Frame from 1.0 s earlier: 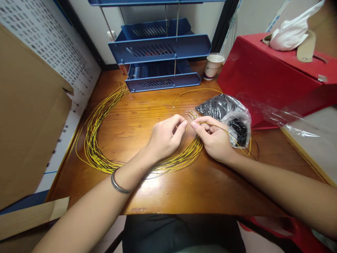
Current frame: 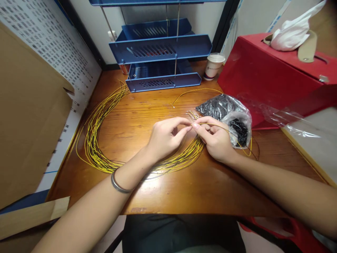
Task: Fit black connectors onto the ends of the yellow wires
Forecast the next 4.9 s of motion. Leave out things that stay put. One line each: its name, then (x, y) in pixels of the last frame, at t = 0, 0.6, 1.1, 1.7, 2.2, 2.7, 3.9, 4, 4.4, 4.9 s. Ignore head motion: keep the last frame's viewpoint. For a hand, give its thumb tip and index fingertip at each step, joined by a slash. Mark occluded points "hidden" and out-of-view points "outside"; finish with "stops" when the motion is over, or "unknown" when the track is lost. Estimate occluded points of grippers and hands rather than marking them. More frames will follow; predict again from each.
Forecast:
left hand: (190, 128)/(191, 126) (190, 127)/(188, 131) (189, 127)/(191, 120) (187, 126)/(189, 123) (186, 126)/(189, 124) (190, 128)/(191, 119) (188, 124)/(188, 123) (188, 125)/(188, 123) (184, 122)/(188, 118) (187, 125)/(189, 120)

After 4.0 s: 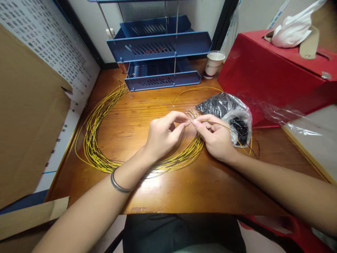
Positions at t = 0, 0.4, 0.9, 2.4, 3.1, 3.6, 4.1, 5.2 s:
yellow and black wire pair: (252, 138) (252, 139) (251, 139) (251, 139) (252, 139) (251, 139) (258, 143) (261, 140)
left hand: (188, 123)/(188, 122) (183, 121)/(187, 117) (186, 124)/(189, 119) (185, 124)/(190, 120) (187, 123)/(188, 121) (187, 123)/(188, 122) (205, 126)/(207, 128) (235, 117)/(239, 116)
right hand: (192, 122)/(193, 125) (193, 122)/(193, 125) (192, 122)/(193, 125) (192, 122)/(193, 125) (192, 122)/(193, 125) (193, 121)/(194, 125) (190, 164)/(191, 170) (191, 161)/(192, 167)

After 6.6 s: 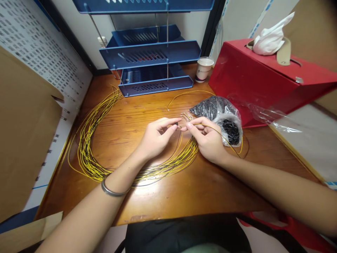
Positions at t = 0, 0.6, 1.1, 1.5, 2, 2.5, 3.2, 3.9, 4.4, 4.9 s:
left hand: (178, 127)/(183, 122) (179, 124)/(178, 126) (181, 126)/(178, 130) stops

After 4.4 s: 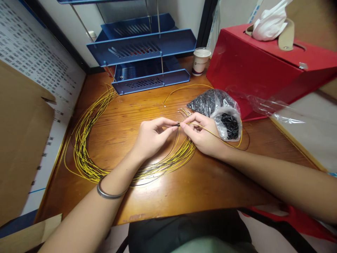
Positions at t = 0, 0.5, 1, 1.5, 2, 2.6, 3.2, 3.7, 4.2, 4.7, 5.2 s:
yellow and black wire pair: (242, 130) (243, 129) (243, 128) (243, 127) (244, 126) (244, 124) (242, 120) (241, 118) (239, 115) (236, 112) (234, 111)

